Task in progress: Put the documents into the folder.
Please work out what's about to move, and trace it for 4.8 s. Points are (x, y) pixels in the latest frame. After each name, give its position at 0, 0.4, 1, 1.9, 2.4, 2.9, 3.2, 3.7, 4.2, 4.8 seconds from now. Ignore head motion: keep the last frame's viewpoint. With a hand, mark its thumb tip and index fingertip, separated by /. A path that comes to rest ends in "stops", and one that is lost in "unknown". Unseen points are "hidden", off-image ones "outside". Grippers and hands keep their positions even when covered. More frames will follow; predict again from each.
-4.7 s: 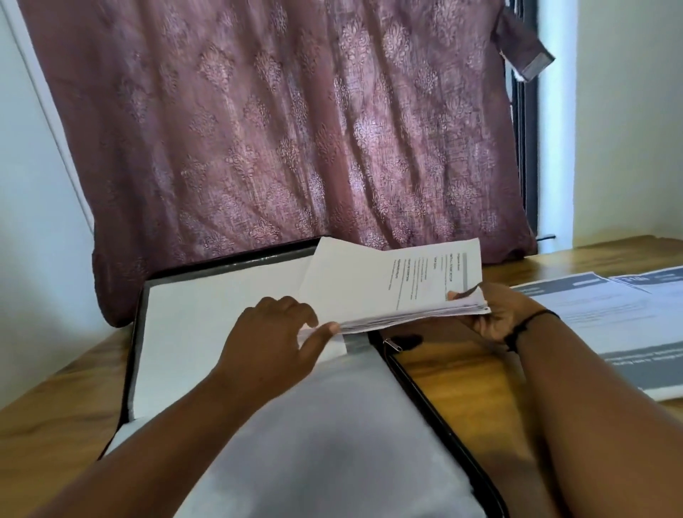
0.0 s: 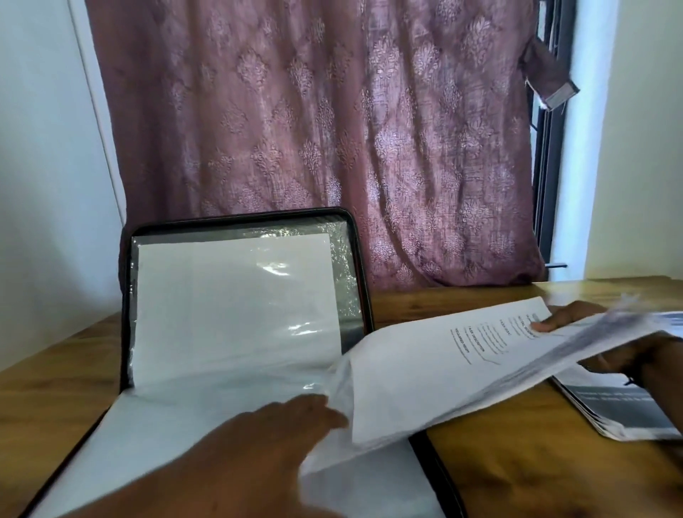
black zip folder with clear sleeves: hidden (242, 378) (242, 366) (242, 374) (251, 364) hidden hidden hidden hidden (262, 379)
white printed document stack: hidden (446, 365) (426, 386) (388, 422) (262, 437) (268, 440) (271, 441) (274, 443) (263, 400) (245, 325)

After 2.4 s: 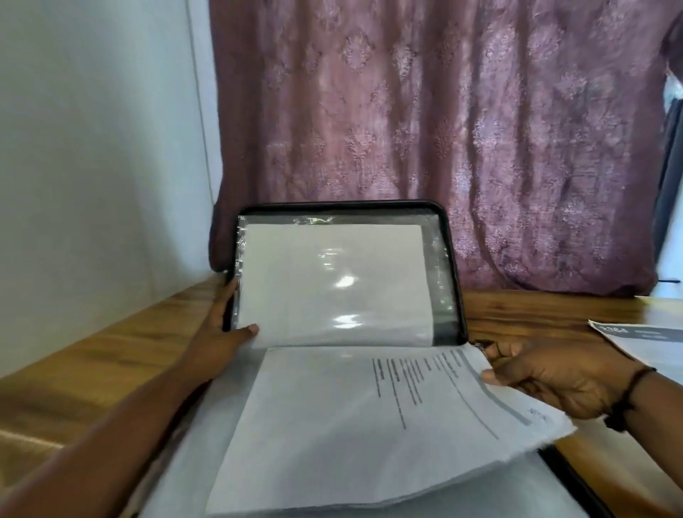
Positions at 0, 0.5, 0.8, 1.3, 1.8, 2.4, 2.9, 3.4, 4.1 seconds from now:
black zip folder with clear sleeves: (347, 344) hidden hidden hidden hidden (362, 360) (430, 348) (433, 357) (433, 357)
white printed document stack: (368, 417) (358, 420) (353, 421) (347, 423) (350, 381) (354, 305) (440, 303) stops
gray-banded document stack 2384: (656, 350) (656, 350) (656, 350) (656, 350) (656, 350) (656, 350) (656, 350) outside outside

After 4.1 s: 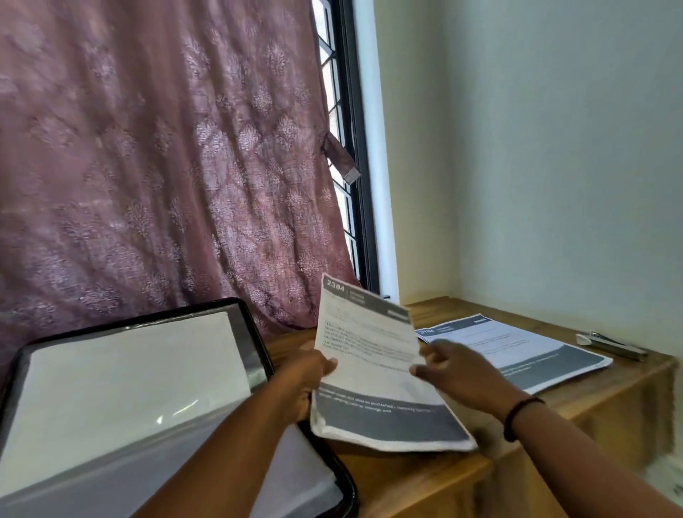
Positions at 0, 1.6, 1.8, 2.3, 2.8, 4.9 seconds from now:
gray-banded document stack 2384: (376, 368) (331, 390) (325, 392) (336, 398) hidden hidden
left hand: (334, 368)/(341, 353) outside outside outside unknown
right hand: (408, 367)/(418, 353) (390, 408)/(389, 375) (389, 403)/(384, 380) (396, 405)/(394, 387) unknown

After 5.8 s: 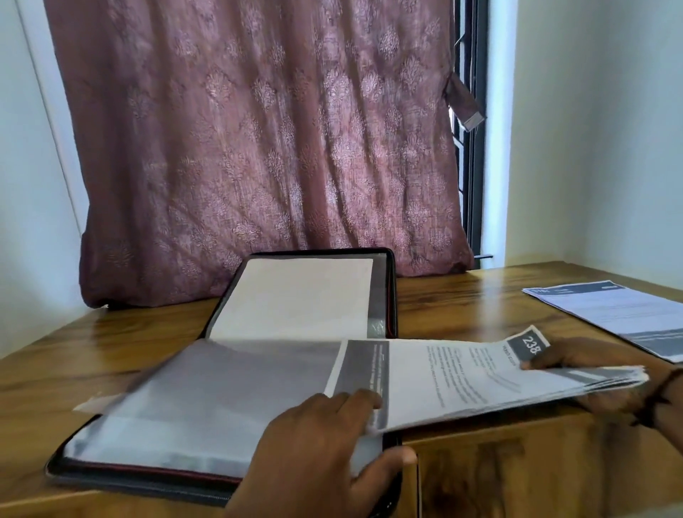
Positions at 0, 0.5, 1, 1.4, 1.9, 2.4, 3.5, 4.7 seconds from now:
black zip folder with clear sleeves: (299, 342) (302, 342) (302, 340) (303, 340) (303, 344) (306, 360) (280, 349) (280, 349)
gray-banded document stack 2384: (464, 376) (413, 385) (325, 388) (278, 389) (273, 355) (300, 299) stops
gray-banded document stack 3104: (624, 315) (624, 315) (624, 315) (624, 315) (624, 315) (624, 315) outside (415, 349)
left hand: (417, 449)/(386, 402) (335, 430)/(348, 424) (287, 437)/(293, 412) (277, 441)/(280, 436) (267, 343)/(273, 346) (332, 292)/(321, 266) (610, 307)/(568, 313) (336, 329)/(367, 302)
right hand: (510, 355)/(507, 368) (455, 365)/(445, 366) (414, 370)/(400, 357) (378, 380)/(388, 351) (377, 372)/(355, 339) (369, 287)/(379, 295) (635, 333)/(646, 356) (466, 293)/(452, 273)

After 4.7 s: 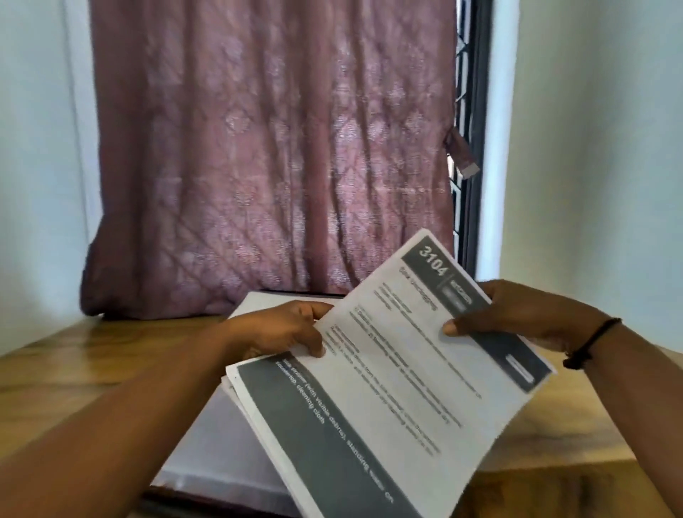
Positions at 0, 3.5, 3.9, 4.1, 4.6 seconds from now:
black zip folder with clear sleeves: (261, 368) hidden (292, 367) stops
gray-banded document stack 3104: (390, 385) hidden (465, 401) (468, 406) (473, 440)

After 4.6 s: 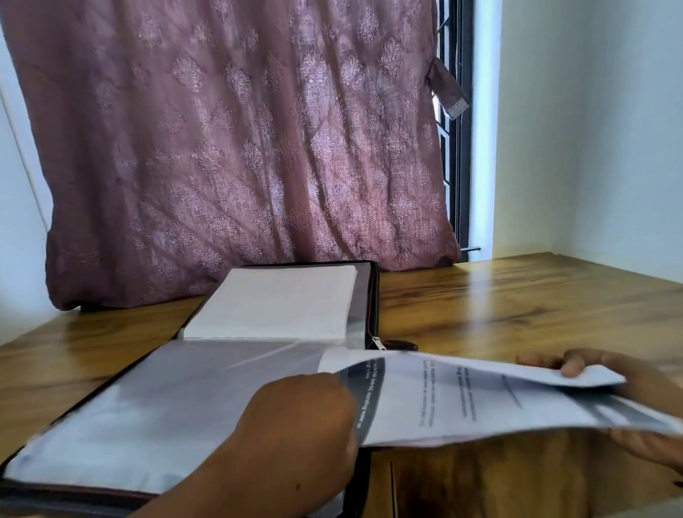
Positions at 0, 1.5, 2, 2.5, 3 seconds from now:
black zip folder with clear sleeves: (272, 343) (261, 342) (257, 342) (257, 342) (248, 340)
gray-banded document stack 3104: (475, 401) (423, 394) (300, 393) (273, 395) (216, 390)
left hand: (359, 404)/(349, 402) (251, 435)/(277, 423) (252, 459)/(272, 449) (158, 441)/(177, 429) (154, 433)/(172, 429)
right hand: (540, 373)/(517, 364) (487, 356)/(493, 361) (382, 349)/(374, 355) (379, 370)/(369, 371) (318, 371)/(321, 364)

